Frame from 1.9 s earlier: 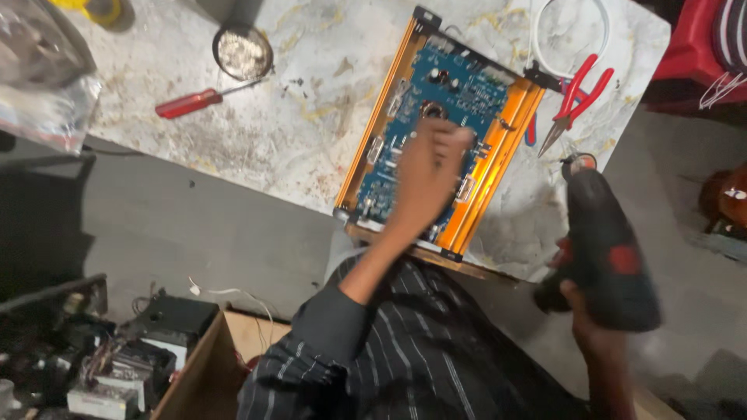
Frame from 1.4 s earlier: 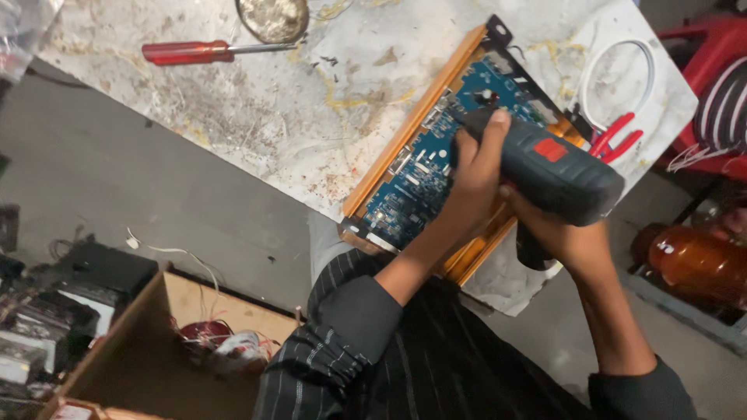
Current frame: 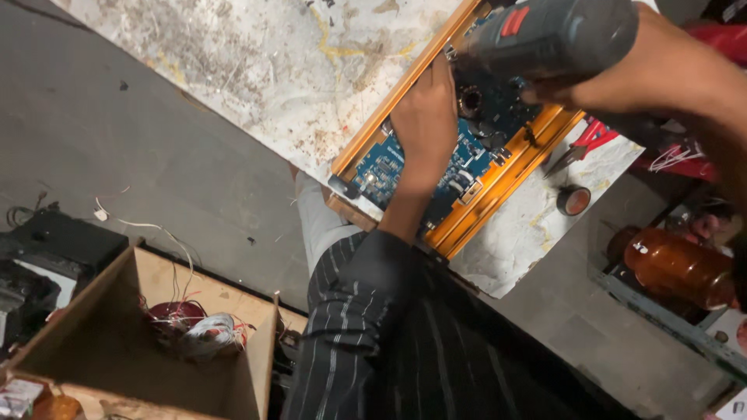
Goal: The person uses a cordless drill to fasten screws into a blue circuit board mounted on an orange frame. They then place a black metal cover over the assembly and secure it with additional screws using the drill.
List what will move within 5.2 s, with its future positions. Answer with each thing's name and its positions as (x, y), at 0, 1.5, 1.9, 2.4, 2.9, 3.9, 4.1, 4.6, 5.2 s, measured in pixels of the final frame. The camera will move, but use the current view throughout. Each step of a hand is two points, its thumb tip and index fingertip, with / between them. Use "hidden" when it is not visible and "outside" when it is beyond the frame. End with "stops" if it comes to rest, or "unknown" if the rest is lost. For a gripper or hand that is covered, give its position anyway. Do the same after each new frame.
cordless drill: (554, 47) (564, 32) (565, 36) (568, 39) (563, 35) (558, 31) (557, 29) (556, 29) (552, 20)
left hand: (448, 67)/(439, 53) (446, 54)/(434, 45) (448, 55)/(437, 43) (446, 56)/(435, 43) (447, 61)/(438, 49) (442, 55)/(436, 47) (441, 60)/(436, 50) (434, 64)/(434, 42) (445, 54)/(434, 34)
right hand: (540, 103)/(531, 60) (536, 75)/(538, 49) (538, 78)/(541, 52) (540, 82)/(544, 53) (537, 77)/(538, 55) (534, 75)/(539, 51) (535, 71)/(542, 51) (540, 76)/(545, 44) (538, 64)/(546, 33)

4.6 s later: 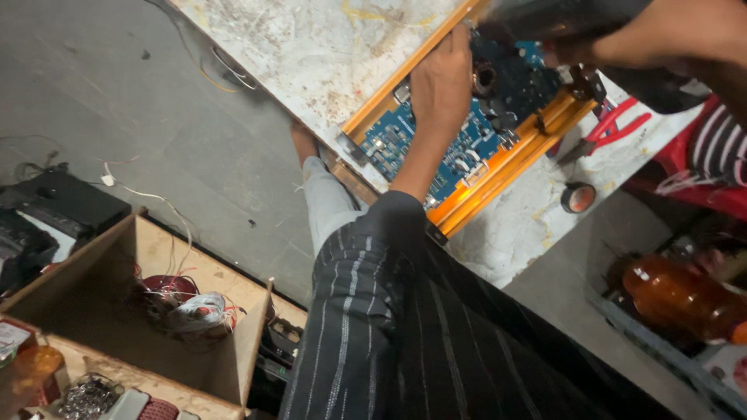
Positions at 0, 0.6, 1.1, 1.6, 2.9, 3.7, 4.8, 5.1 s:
cordless drill: (580, 23) (578, 15) (648, 51) (671, 203) (633, 123) (585, 51) (560, 21) (556, 23)
left hand: (456, 48)/(458, 25) (468, 39)/(459, 18) (459, 33)/(462, 17) (453, 34)/(455, 31) (469, 38)/(463, 13) (470, 32)/(463, 17) (466, 32)/(457, 9) (466, 25)/(457, 3)
right hand: (559, 69)/(568, 39) (558, 58)/(569, 30) (595, 101)/(599, 59) (626, 221)/(640, 194) (598, 145)/(603, 112) (543, 75)/(550, 42) (550, 50)/(564, 39) (537, 53)/(551, 39)

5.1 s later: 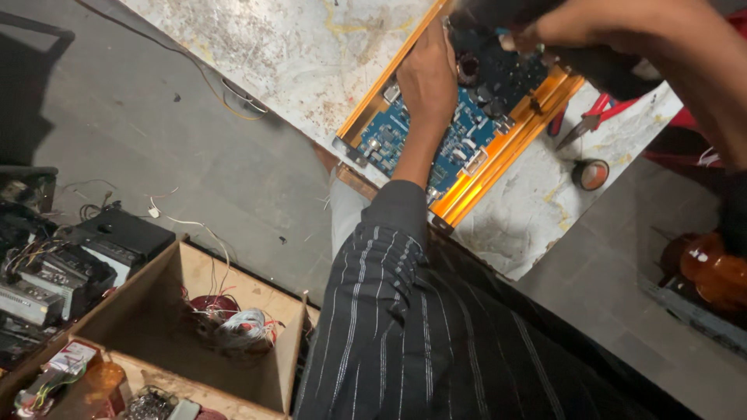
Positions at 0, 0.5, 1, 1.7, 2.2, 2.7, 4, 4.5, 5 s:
cordless drill: (531, 14) (532, 11) (534, 10) (529, 9) (529, 10) (530, 4) (652, 69) (677, 229) (608, 245)
left hand: (445, 30)/(433, 11) (444, 31)/(436, 24) (446, 28)/(438, 20) (445, 38)/(439, 19) (444, 41)/(437, 14) (448, 32)/(439, 14) (445, 22)/(433, 13) (438, 34)/(425, 19) outside
right hand: (516, 46)/(530, 30) (512, 46)/(531, 23) (522, 43)/(538, 20) (529, 43)/(547, 15) (528, 40)/(547, 24) (528, 48)/(540, 7) (595, 114)/(599, 76) (609, 234)/(628, 212) (556, 246)/(575, 228)

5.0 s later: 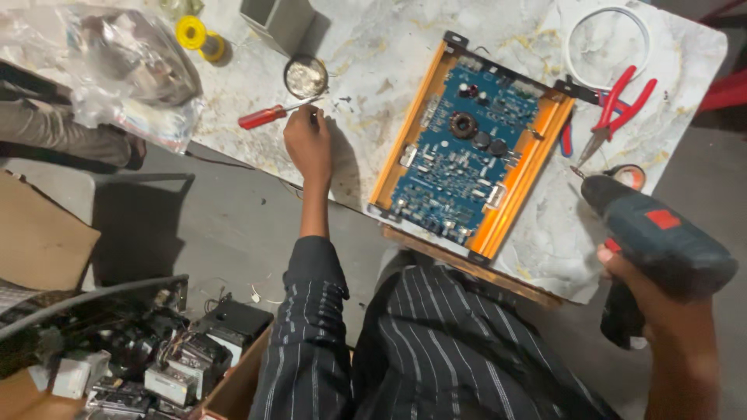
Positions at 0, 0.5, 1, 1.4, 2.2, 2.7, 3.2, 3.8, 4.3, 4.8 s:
cordless drill: (651, 245) (543, 254) (535, 242) stops
left hand: (319, 109)/(316, 108) (294, 105)/(293, 102) (339, 129)/(339, 126) (403, 153)/(389, 144) (392, 163)/(379, 175) stops
right hand: (606, 257)/(622, 236) (536, 262)/(563, 242) (523, 267)/(561, 233) (535, 246)/(567, 217) (512, 180)/(510, 182) (500, 198)/(506, 178) (503, 171)/(497, 180) (502, 170)/(499, 178) (505, 165)/(498, 176) (508, 164)/(505, 186)

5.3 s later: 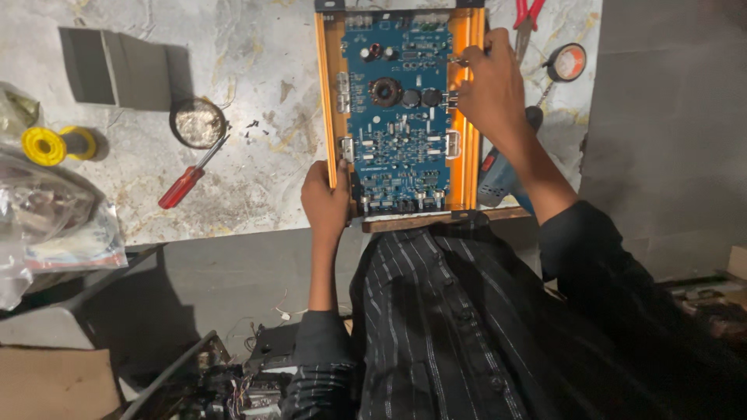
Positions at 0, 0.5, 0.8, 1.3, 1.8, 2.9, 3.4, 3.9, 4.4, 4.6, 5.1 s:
left hand: (342, 162)/(335, 178) (343, 162)/(337, 175) (343, 162)/(337, 173) (344, 162)/(337, 173) (344, 160)/(338, 173) (343, 160)/(338, 171) (344, 160)/(337, 172) (343, 159)/(338, 172) (343, 158)/(335, 170) (338, 153)/(320, 156) (440, 68)/(446, 53)
right hand: (466, 86)/(463, 54) (469, 77)/(467, 58) (471, 71)/(468, 57) (466, 69)/(470, 58) (469, 73)/(472, 64) (465, 69)/(462, 57) (469, 69)/(463, 57) (467, 67)/(465, 57) (465, 61)/(459, 55) (506, 72)/(501, 60) (501, 200)/(534, 145)

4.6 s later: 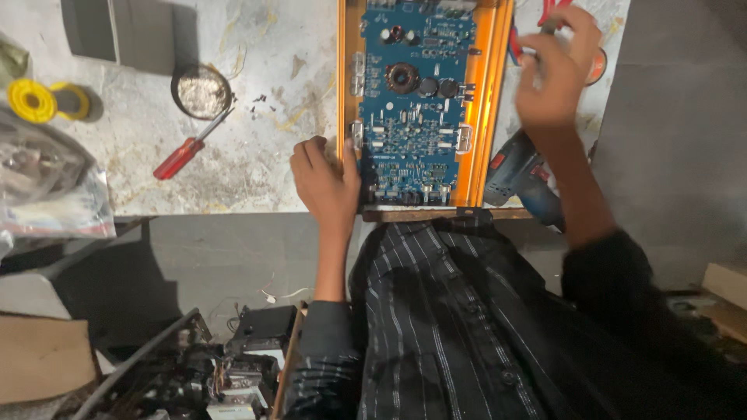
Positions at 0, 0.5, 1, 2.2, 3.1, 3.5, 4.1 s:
cordless drill: (518, 169) (517, 162) (628, 130) (579, 70) (557, 35) (564, 28) (564, 31)
left hand: (348, 139)/(329, 141) (459, 61)/(467, 46) (461, 58)/(466, 51) (468, 57)/(471, 51) (471, 58)/(472, 48) stops
right hand: (527, 71)/(523, 58) (505, 201)/(544, 148) (586, 160)/(583, 131) (553, 96)/(561, 61) (542, 81)/(533, 51) (557, 76)/(575, 69) (567, 75)/(572, 64)

